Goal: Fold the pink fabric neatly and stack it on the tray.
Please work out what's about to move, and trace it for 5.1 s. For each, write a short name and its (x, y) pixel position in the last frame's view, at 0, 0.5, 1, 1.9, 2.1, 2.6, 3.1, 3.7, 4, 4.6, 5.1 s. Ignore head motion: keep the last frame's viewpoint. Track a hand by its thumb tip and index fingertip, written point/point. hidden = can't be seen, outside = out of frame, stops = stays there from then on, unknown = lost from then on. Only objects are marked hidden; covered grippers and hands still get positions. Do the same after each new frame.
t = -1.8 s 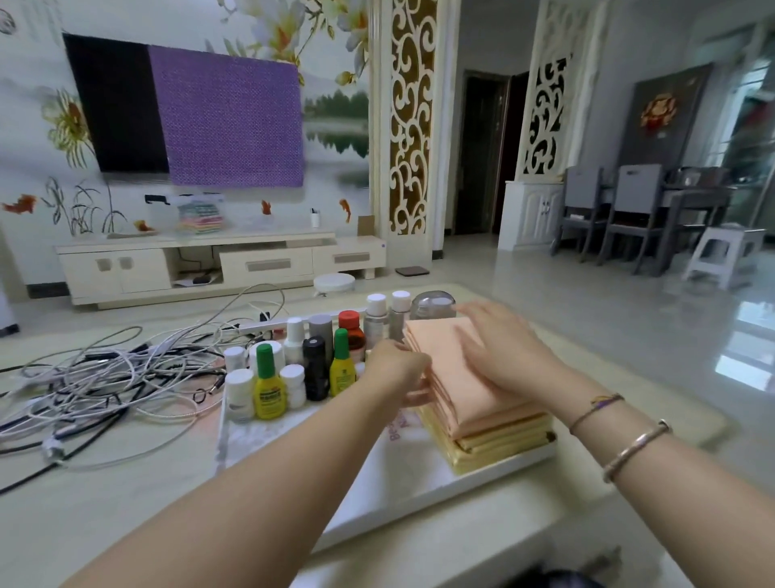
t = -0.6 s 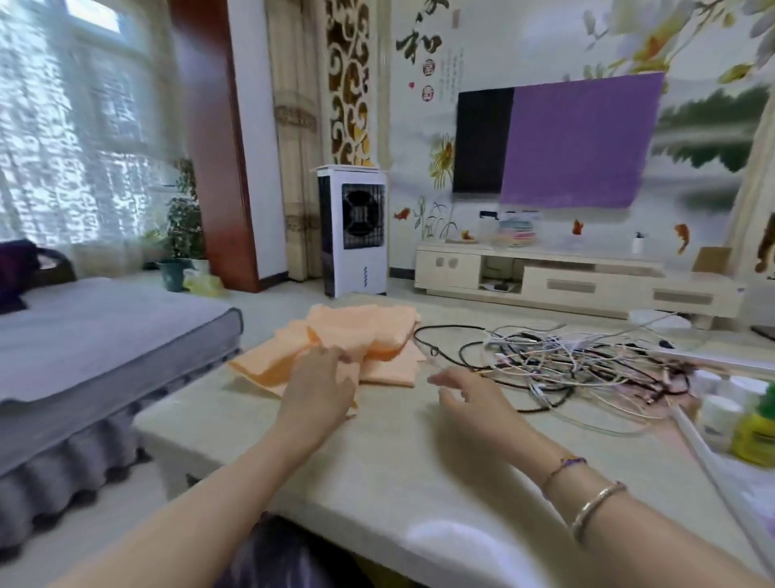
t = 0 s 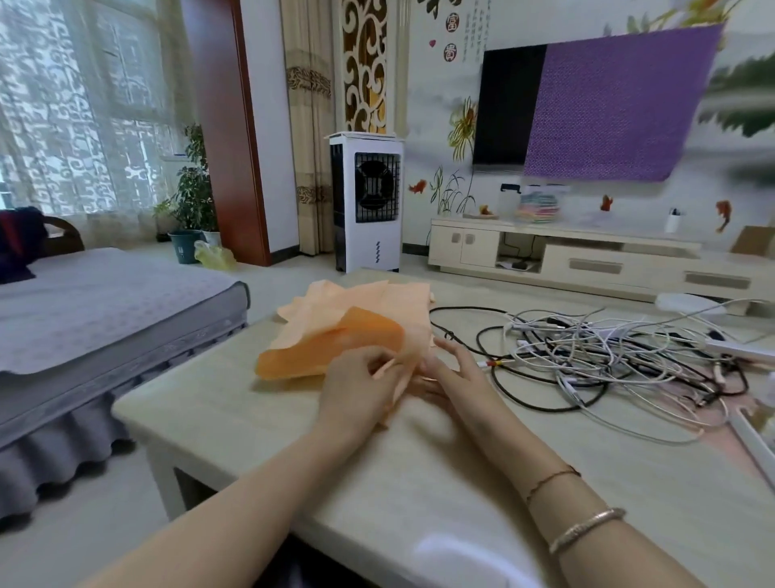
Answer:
peach-pink cloth: (357, 330) (449, 359) (449, 377) (498, 383) (497, 396) (510, 386) (465, 382) (481, 360) (506, 379) (483, 465) (474, 414)
left hand: (405, 361)/(408, 368) (426, 358)/(416, 311) (407, 362)/(403, 375) (448, 331)/(447, 325) (450, 338)/(463, 334) (448, 406)/(460, 395) (294, 386)/(304, 373) (358, 403)/(392, 393) (364, 361)/(371, 384) (349, 392)/(365, 386) (387, 340)/(379, 337)
right hand: (420, 356)/(426, 341) (569, 346)/(555, 343) (532, 359)/(527, 353) (555, 290)/(576, 258) (525, 308)/(511, 303) (492, 497)/(489, 440) (500, 486)/(500, 445) (622, 400)/(598, 389) (664, 360)/(671, 392) (609, 414)/(625, 432) (575, 341)/(568, 327)

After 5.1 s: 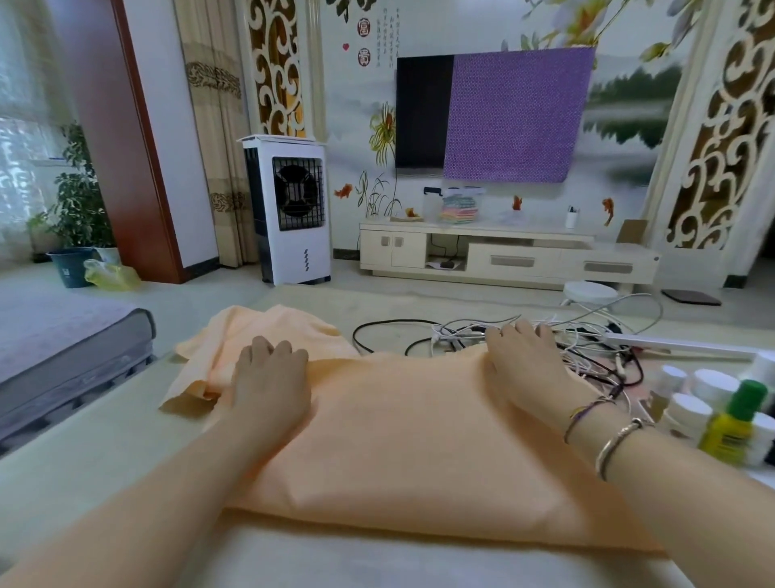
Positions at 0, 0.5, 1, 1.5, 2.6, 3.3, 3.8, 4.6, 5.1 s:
peach-pink cloth: (406, 443) (408, 439) (458, 413) (446, 423) (435, 424) (414, 440) (414, 503) (386, 483) (367, 486)
left hand: (306, 374)/(298, 370) (316, 353)/(315, 340) (235, 424)/(205, 443) (207, 381)/(190, 403) (204, 455)/(212, 420) (339, 553)/(327, 465) (240, 496)/(262, 531) (253, 454)/(261, 423) (463, 495)/(450, 430)
right hand: (497, 352)/(490, 337) (500, 355)/(486, 342) (369, 431)/(376, 417) (361, 443)/(369, 405) (374, 504)/(376, 439) (515, 470)/(486, 448) (571, 480)/(575, 489) (483, 424)/(490, 414) (535, 407)/(551, 399)

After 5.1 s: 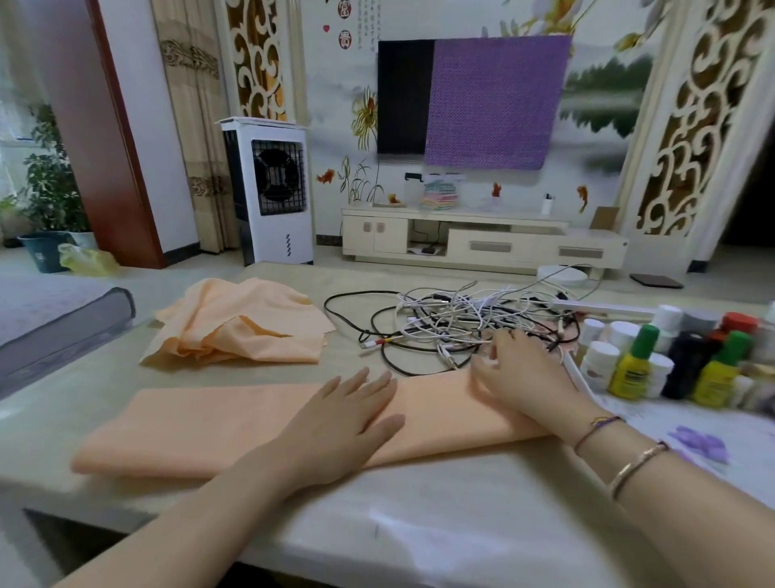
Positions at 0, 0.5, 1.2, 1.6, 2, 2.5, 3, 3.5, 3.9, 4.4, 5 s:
peach-pink cloth: (327, 422) (331, 424) (336, 428) (337, 428) (340, 430) (329, 433) (292, 430) (282, 437) (277, 433) (258, 434) (234, 436)
left hand: (404, 420)/(401, 375) (406, 430)/(403, 374) (408, 433)/(402, 375) (408, 432)/(404, 374) (416, 426)/(423, 386) (450, 434)/(425, 384) (418, 414)/(415, 420) (324, 377)/(309, 391) (300, 387)/(295, 395) (176, 397)/(147, 377) (148, 401)/(133, 418)
right hand: (476, 355)/(491, 349) (495, 341)/(514, 348) (502, 341)/(501, 365) (514, 330)/(501, 352) (534, 367)/(542, 367) (516, 381)/(531, 386) (381, 341)/(384, 316) (345, 351)/(345, 344) (317, 406)/(321, 376) (298, 432)/(302, 383) (285, 445)/(287, 393)

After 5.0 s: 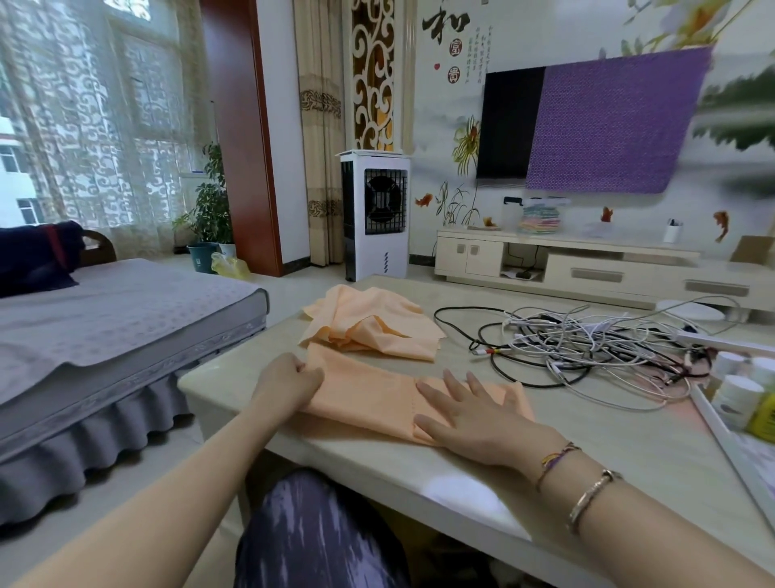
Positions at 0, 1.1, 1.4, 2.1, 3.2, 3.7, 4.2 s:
peach-pink cloth: (387, 400) (504, 409) (503, 413) outside outside outside hidden
left hand: (318, 369)/(308, 379) (500, 393)/(491, 368) (493, 412)/(491, 378) (756, 335)/outside outside (597, 361)/(621, 367) (349, 354)/(351, 335)
right hand: (417, 419)/(415, 380) (518, 405)/(528, 377) (514, 413)/(535, 385) outside outside (687, 343)/(656, 318) (411, 341)/(398, 332)

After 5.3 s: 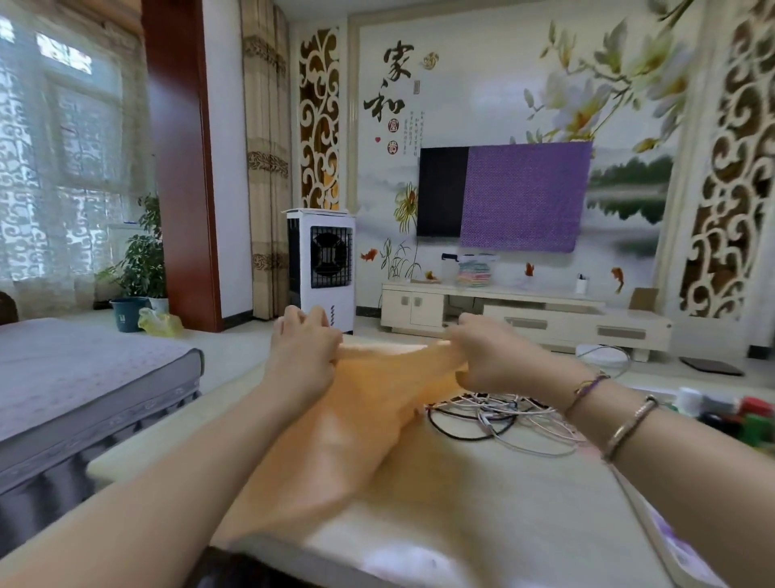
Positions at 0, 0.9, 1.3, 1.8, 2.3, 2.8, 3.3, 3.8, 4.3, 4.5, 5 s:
peach-pink cloth: (345, 424) (385, 455) (372, 261) (381, 389) (397, 452) (383, 459) (372, 449) (380, 428) (382, 422) (384, 450) (375, 472)
left hand: (324, 344)/(338, 340) (316, 382)/(331, 405) (292, 257)/(291, 215) (263, 413)/(292, 412) (292, 422)/(260, 439) (273, 406)/(278, 413) (280, 389)/(279, 394) (349, 427)/(345, 426) (296, 450)/(325, 439) (297, 433)/(306, 432) (287, 436)/(286, 436)
right hand: (466, 364)/(453, 355) (479, 379)/(473, 392) (454, 254)/(436, 223) (490, 406)/(492, 408) (500, 438)/(511, 438) (475, 392)/(472, 397) (451, 376)/(449, 377) (415, 435)/(415, 421) (477, 451)/(461, 446) (475, 435)/(480, 439) (464, 434)/(461, 435)

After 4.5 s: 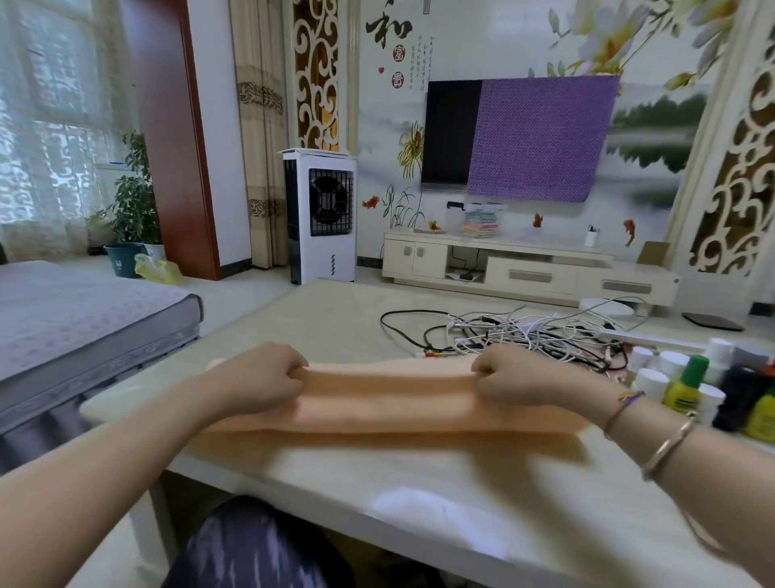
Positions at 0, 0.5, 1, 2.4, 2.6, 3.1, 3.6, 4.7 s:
peach-pink cloth: (390, 398) (379, 418) (372, 417) (339, 406) (321, 409) (300, 413) (298, 411) (305, 401)
left hand: (298, 379)/(306, 378) (287, 381)/(286, 382) (367, 391)/(379, 385) (429, 448)/(419, 409) (376, 375)/(371, 383) (313, 380)/(309, 365) (324, 371)/(321, 351) (224, 356)/(215, 366)
right hand: (487, 384)/(494, 388) (473, 383)/(470, 384) (462, 383)/(465, 375) (429, 322)/(430, 333) (374, 343)/(378, 352) (323, 394)/(317, 376) (324, 404)/(328, 366) (319, 434)/(330, 383)

